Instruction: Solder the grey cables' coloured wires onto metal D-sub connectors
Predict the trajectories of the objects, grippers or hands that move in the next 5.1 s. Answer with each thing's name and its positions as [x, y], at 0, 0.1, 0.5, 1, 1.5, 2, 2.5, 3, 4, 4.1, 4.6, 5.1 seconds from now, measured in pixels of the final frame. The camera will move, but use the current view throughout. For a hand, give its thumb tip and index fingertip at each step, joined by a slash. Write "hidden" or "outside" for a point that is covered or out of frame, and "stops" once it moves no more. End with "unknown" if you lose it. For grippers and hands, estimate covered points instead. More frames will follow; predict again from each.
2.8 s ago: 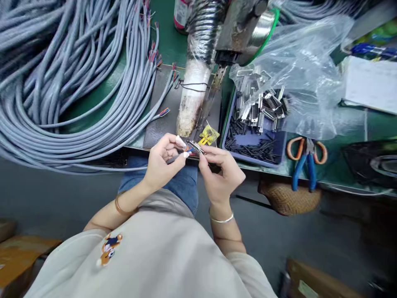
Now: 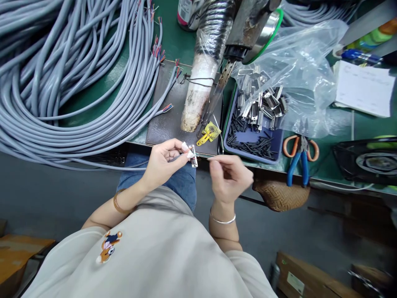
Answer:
grey cable with coloured wires: [133, 169] [133, 169] [135, 168] [141, 163] stops
metal D-sub connector: [194, 156] [197, 148] [197, 147] [198, 140] stops
left hand: [201, 156]/[187, 153] [198, 152]/[184, 150] [200, 152]/[186, 151] [193, 146]/[186, 148] [191, 142]/[188, 145] [193, 142]/[189, 145] [190, 143]/[188, 145] [193, 140]/[189, 144] [192, 143]/[189, 146] [191, 144]/[189, 146] [193, 147]/[190, 149] [192, 143]/[193, 147]
right hand: [211, 159]/[208, 159] [241, 166]/[247, 158] [201, 157]/[202, 158] [201, 151]/[201, 153] [201, 147]/[202, 151] [201, 148]/[202, 154] [200, 146]/[201, 150] [201, 145]/[202, 147] [200, 146]/[202, 150] [200, 147]/[202, 151] [200, 147]/[203, 153] [200, 144]/[201, 149]

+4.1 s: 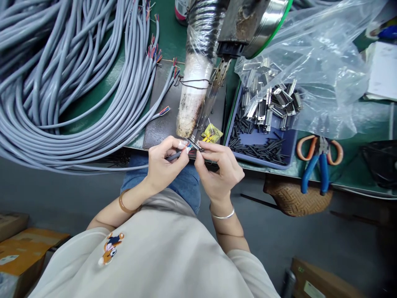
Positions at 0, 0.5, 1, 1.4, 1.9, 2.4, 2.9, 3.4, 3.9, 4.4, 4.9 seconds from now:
grey cable with coloured wires: [135, 167] [134, 170] [135, 168] [134, 167] [133, 170] [129, 175] [128, 175] [134, 168] stops
metal D-sub connector: [195, 145] [195, 145] [195, 143] [195, 144] [193, 146] [196, 154] [192, 149] [196, 143] [195, 144] [196, 141] [194, 145]
left hand: [187, 149]/[184, 152] [189, 152]/[186, 155] [188, 149]/[189, 153] [189, 149]/[187, 152] [186, 155]/[186, 151] [188, 169]/[188, 165] [190, 161]/[181, 158] [188, 148]/[184, 152] [188, 149]/[184, 153] [188, 147]/[190, 153] [188, 150]/[188, 155]
right hand: [197, 152]/[198, 158] [197, 153]/[199, 159] [197, 150]/[197, 155] [195, 151]/[196, 157] [198, 153]/[199, 160] [191, 166]/[188, 165] [207, 161]/[207, 161] [197, 151]/[197, 158] [195, 153]/[195, 160] [196, 150]/[195, 154] [194, 153]/[194, 159]

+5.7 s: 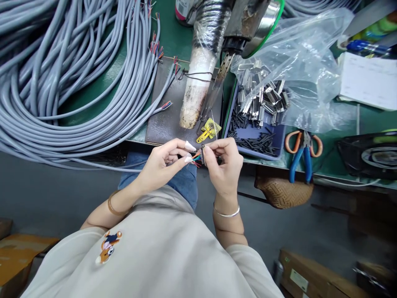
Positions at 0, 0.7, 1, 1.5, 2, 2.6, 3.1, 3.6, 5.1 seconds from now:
grey cable with coloured wires: [131, 171] [126, 174] [129, 173] [135, 170] [133, 169] [133, 165] [138, 160] [140, 160] [130, 170]
metal D-sub connector: [203, 155] [201, 155] [197, 150] [199, 152] [196, 153] [194, 139] [198, 135] [198, 135] [197, 144]
left hand: [195, 159]/[194, 152] [194, 158]/[183, 163] [197, 161]/[184, 159] [197, 164]/[196, 165] [194, 162]/[189, 162] [196, 146]/[182, 146] [191, 139]/[186, 143] [190, 141]/[186, 145] [186, 154]/[193, 151]
right hand: [203, 147]/[206, 152] [213, 149]/[212, 151] [196, 163]/[197, 155] [198, 161]/[199, 166] [199, 153]/[192, 150] [200, 150]/[201, 152] [201, 144]/[202, 150] [199, 144]/[201, 149] [188, 162]/[189, 164]

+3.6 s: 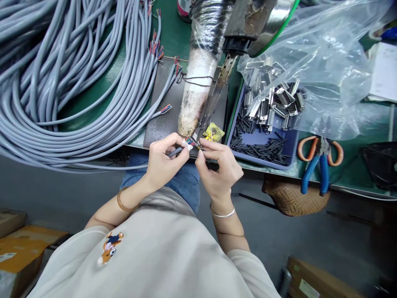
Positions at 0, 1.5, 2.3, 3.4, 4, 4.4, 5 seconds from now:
grey cable with coloured wires: [135, 167] [124, 178] [117, 181] [128, 176] [131, 176] [132, 175] [134, 169]
metal D-sub connector: [197, 142] [196, 152] [191, 178] [197, 155] [201, 164] [191, 153] [196, 142]
thin solder wire: hidden hidden hidden hidden hidden [221, 141] [212, 126]
small black heat-shrink sleeve: hidden hidden [253, 141] [192, 166] hidden hidden hidden
left hand: [189, 148]/[184, 152] [184, 163]/[191, 159] [183, 179]/[179, 174] [186, 169]/[185, 165] [191, 179]/[195, 179] [188, 163]/[182, 166] [189, 147]/[184, 151]
right hand: [199, 151]/[199, 157] [186, 170]/[188, 172] [251, 136]/[254, 143] [193, 165]/[192, 172] [202, 160]/[197, 158] [237, 174]/[230, 158] [201, 154]/[202, 157]

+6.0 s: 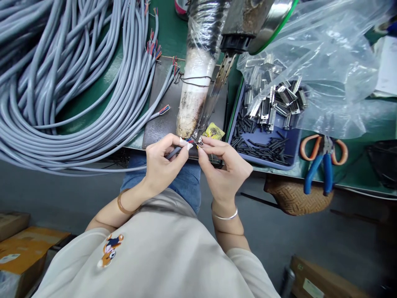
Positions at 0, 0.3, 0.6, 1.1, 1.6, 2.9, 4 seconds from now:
grey cable with coloured wires: [133, 169] [132, 169] [134, 170] [136, 172] [129, 177] hidden hidden
metal D-sub connector: [198, 142] [198, 140] [196, 143] [196, 149] hidden hidden hidden
grey cable with coloured wires: hidden hidden hidden hidden hidden [203, 202] [135, 174]
thin solder wire: hidden hidden hidden [211, 142] hidden [276, 162] [218, 144]
left hand: [189, 145]/[185, 150] [191, 145]/[186, 151] [193, 147]/[184, 153] [191, 159]/[187, 164] [183, 187]/[181, 189] [201, 226]/[208, 205] [189, 170]/[191, 171]
right hand: [200, 149]/[198, 152] [198, 148]/[198, 150] [198, 151]/[199, 156] [218, 151]/[218, 152] unknown

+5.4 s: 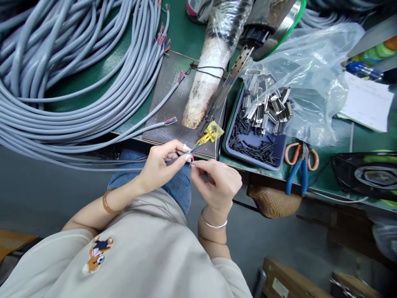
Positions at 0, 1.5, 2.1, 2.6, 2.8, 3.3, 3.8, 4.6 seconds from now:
grey cable with coloured wires: [130, 170] [131, 169] [129, 170] [130, 171] [129, 171] [128, 162] [129, 162] [129, 166]
thin solder wire: [216, 145] [221, 143] [219, 145] [214, 132] [215, 132] [211, 153] [212, 144] [210, 142]
left hand: [194, 158]/[189, 155] [196, 161]/[188, 156] [203, 167]/[186, 157] [204, 175]/[187, 166] [203, 177]/[186, 165] [189, 178]/[176, 168] [190, 177]/[176, 168] [195, 185]/[178, 169]
right hand: [195, 163]/[190, 166] [211, 162]/[212, 160] [209, 163]/[204, 159] [198, 157]/[194, 154] [201, 158]/[196, 156] [183, 189]/[176, 180] [192, 166]/[187, 162] [191, 164]/[184, 164]

